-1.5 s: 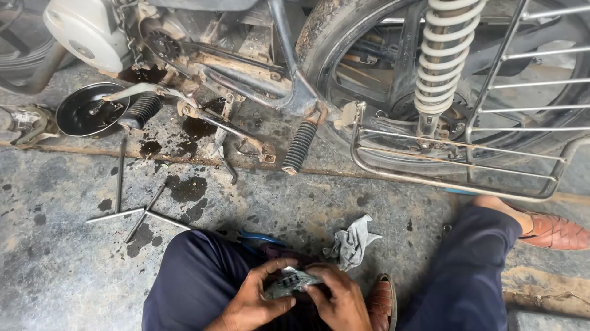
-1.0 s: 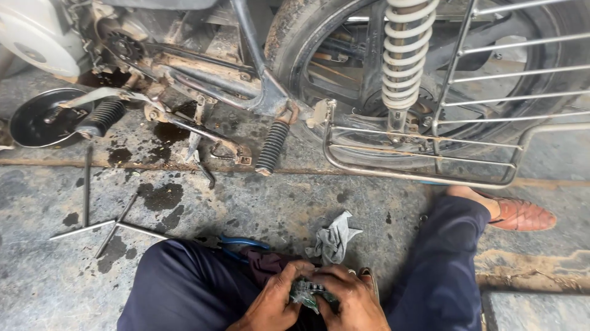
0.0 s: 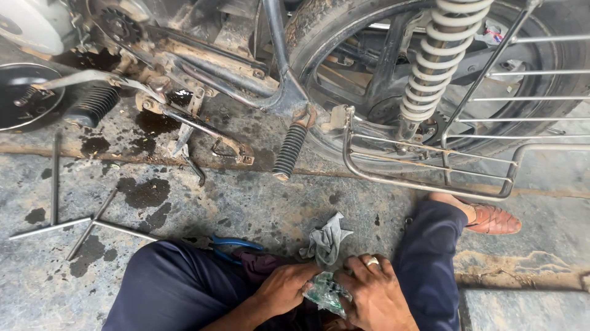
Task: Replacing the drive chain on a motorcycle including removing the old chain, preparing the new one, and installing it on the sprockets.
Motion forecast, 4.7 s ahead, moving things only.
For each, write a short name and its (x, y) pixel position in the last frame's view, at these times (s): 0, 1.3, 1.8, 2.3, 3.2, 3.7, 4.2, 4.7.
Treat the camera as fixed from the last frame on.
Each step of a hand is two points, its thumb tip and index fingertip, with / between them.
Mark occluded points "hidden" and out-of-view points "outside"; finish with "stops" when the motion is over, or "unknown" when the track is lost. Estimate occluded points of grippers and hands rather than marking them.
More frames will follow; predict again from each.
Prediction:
metal drive chain: (330, 289) hidden hidden (426, 204) (275, 236) (286, 228) stops
green-patterned plastic bag: (325, 292) (333, 272) (152, 222) (62, 263) stops
light grey rag: (326, 240) (326, 240) (326, 240) (326, 240) (326, 240) (330, 249) (427, 234) (393, 234)
blue-handled pliers: (223, 246) (223, 246) (223, 246) (223, 246) (223, 246) (223, 246) (249, 241) (272, 247)
dark maroon cloth: (260, 263) (260, 263) (260, 263) (260, 263) (260, 263) (260, 263) (260, 263) (301, 276)
left hand: (311, 284)/(321, 268) (279, 246)/(283, 245) (53, 257)/(49, 249) (132, 285)/(119, 255) (248, 223)/(240, 213) (231, 228)/(227, 216) (235, 257)/(237, 229) (271, 270)/(275, 237)

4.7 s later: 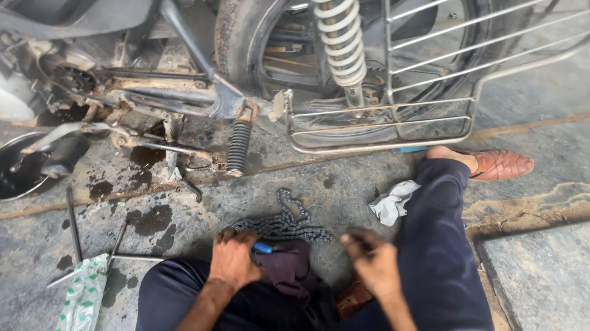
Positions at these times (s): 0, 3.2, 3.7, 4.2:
blue-handled pliers: (256, 246) hidden hidden (353, 289)
dark maroon cloth: (288, 268) (290, 301) stops
left hand: (260, 269)/(258, 236) (210, 206)/(202, 219) (205, 206)/(198, 219) (203, 206)/(197, 215)

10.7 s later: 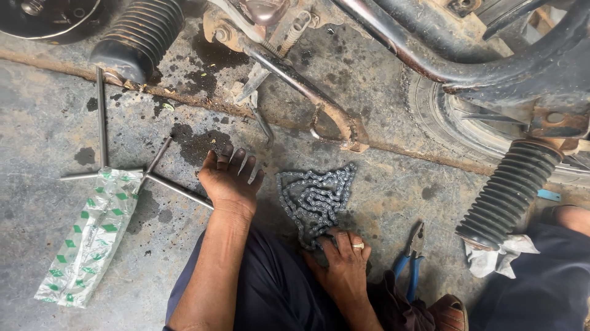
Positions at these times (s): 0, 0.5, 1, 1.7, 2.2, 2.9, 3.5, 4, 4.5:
metal drive chain: (315, 202) (315, 202) (315, 202) (317, 208) (327, 207) (332, 214) (327, 216) (327, 225) (330, 219)
left hand: (211, 155)/(232, 149) (256, 272)/(262, 272) (212, 154)/(235, 144) (255, 152)/(265, 150) (314, 221)/(324, 207) (319, 227)/(321, 214) (308, 193)/(292, 190) (306, 197)/(298, 176) (324, 214)/(335, 205)
right hand: (306, 256)/(320, 241) (315, 257)/(341, 237) (327, 257)/(352, 233) (343, 241)/(354, 235) (364, 255)/(377, 257) (353, 240)/(360, 233) (377, 261)/(396, 266) (398, 205)/(391, 194) (343, 222)/(353, 223)

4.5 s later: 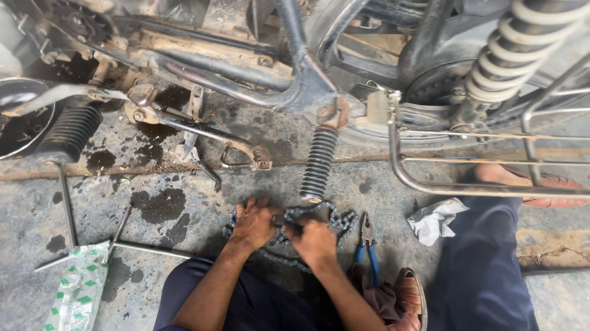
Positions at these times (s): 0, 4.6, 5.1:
metal drive chain: (289, 234) (304, 308) (310, 307)
left hand: (271, 226)/(281, 218) outside outside

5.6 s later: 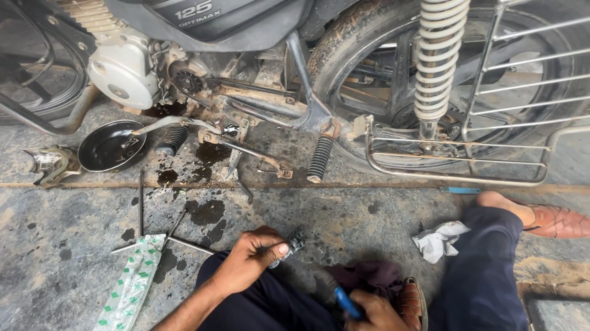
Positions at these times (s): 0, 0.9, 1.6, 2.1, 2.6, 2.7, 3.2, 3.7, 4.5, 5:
metal drive chain: (291, 246) (304, 247) (305, 248) (305, 249) (307, 248) stops
blue-handled pliers: (345, 301) (364, 284) stops
left hand: (289, 250)/(288, 254) (301, 256)/(302, 259) (305, 257)/(306, 261) (304, 256)/(306, 259) (307, 256)/(307, 259) stops
right hand: (347, 323)/(348, 311) (307, 269)/(304, 269) (309, 268)/(304, 264) (305, 272)/(305, 261) (303, 271)/(308, 259) stops

